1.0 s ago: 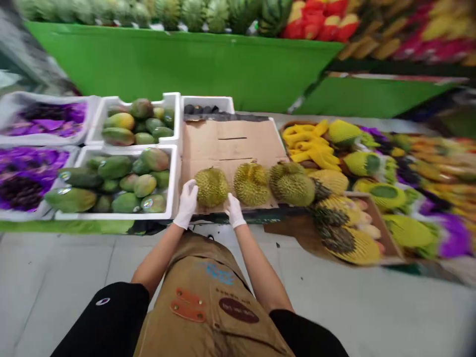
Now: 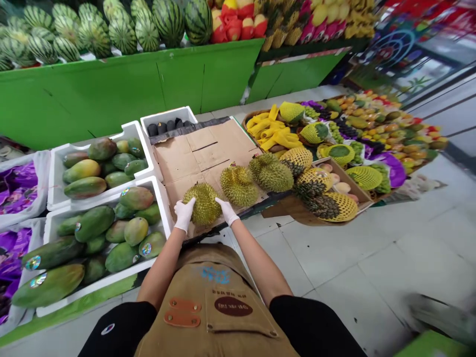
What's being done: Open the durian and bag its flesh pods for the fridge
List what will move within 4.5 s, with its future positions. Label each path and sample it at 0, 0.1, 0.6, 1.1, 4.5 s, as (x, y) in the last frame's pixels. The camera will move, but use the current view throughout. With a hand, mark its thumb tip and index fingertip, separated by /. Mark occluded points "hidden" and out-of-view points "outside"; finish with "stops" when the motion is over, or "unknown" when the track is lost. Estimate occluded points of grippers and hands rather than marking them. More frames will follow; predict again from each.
spiky green durian: (202, 204) (204, 207) (216, 226) outside hidden
right hand: (216, 198)/(215, 200) (216, 200)/(216, 203) (229, 235)/(233, 238) outside unknown

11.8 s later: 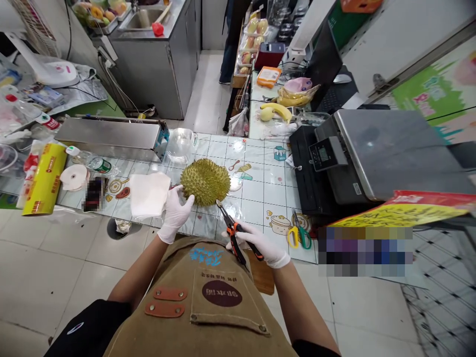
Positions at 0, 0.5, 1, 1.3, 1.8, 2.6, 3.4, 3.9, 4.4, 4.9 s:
orange and black durian pliers: (234, 233) (237, 227) (235, 231) (236, 230) (236, 229) (234, 229) (235, 229) (236, 231) (245, 228) (244, 225)
right hand: (234, 232)/(223, 221) (239, 228)/(228, 218) (237, 232)/(224, 222) (237, 230)/(226, 224) (237, 228)/(225, 222) (230, 219)/(229, 225) (225, 222)/(231, 226) (232, 222)/(233, 229) (242, 225)/(239, 226) (238, 226)/(238, 225)

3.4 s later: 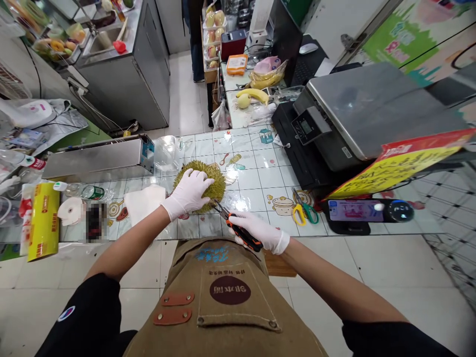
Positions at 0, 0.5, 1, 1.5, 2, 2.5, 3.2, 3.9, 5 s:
orange and black durian pliers: (235, 224) (236, 226) (245, 221) (243, 218) (244, 218) (242, 211) (243, 198) (242, 194) (247, 210)
left hand: (208, 198)/(211, 183) (208, 199)/(209, 191) (207, 193)/(208, 186) (209, 193)/(209, 185) (208, 194)/(209, 186) (212, 193)/(211, 186) (202, 167)/(201, 162) (201, 168)/(198, 162) (201, 171)/(205, 165)
right hand: (223, 220)/(231, 222) (230, 218)/(234, 224) (241, 218)/(239, 219) (237, 221)/(238, 219) (237, 217)/(239, 217) (228, 204)/(234, 209) (235, 195)/(232, 195) (233, 191)/(232, 192) (242, 206)/(237, 206)

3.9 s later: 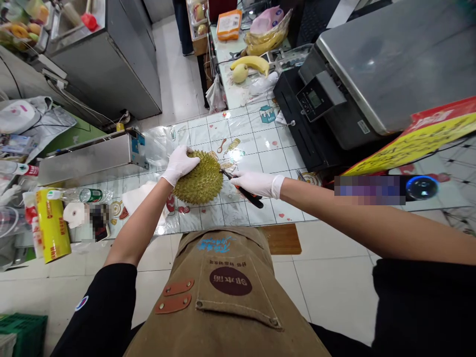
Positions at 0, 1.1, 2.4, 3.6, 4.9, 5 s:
spiky green durian: (198, 178) (194, 180) (194, 181) (200, 186) stops
orange and black durian pliers: (241, 186) (247, 203) (245, 203) (238, 215) (233, 217) (233, 217)
left hand: (195, 161)/(192, 155) (196, 164)/(200, 157) (197, 166)/(201, 159) (206, 172)/(207, 163) (210, 174)/(210, 164) (211, 174)/(210, 164)
right hand: (231, 183)/(229, 186) (241, 200)/(235, 200) (236, 198)/(227, 197) (229, 208)/(221, 199) stops

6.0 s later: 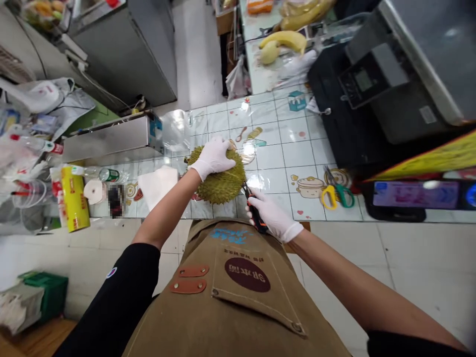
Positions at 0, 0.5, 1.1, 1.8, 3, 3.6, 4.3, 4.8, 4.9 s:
spiky green durian: (219, 174) (210, 173) (211, 172) (211, 172) (212, 171) (211, 172) (214, 174) (211, 171) (209, 170)
orange and black durian pliers: (254, 208) (251, 204) (258, 208) (256, 200) (258, 194) (262, 195) (261, 205) (271, 183) (268, 186)
left hand: (229, 161)/(228, 153) (219, 158)/(220, 150) (217, 157)/(221, 150) (218, 157)/(221, 150) (236, 182)/(245, 160) (238, 182)/(240, 171) (230, 158)/(223, 148) stops
right hand: (242, 200)/(238, 189) (248, 196)/(243, 188) (253, 198)/(243, 192) (248, 192)/(238, 186) (248, 188)/(246, 192) (253, 191)/(249, 194) (253, 197)/(250, 200) (271, 189)/(268, 185) (266, 189)/(262, 186)

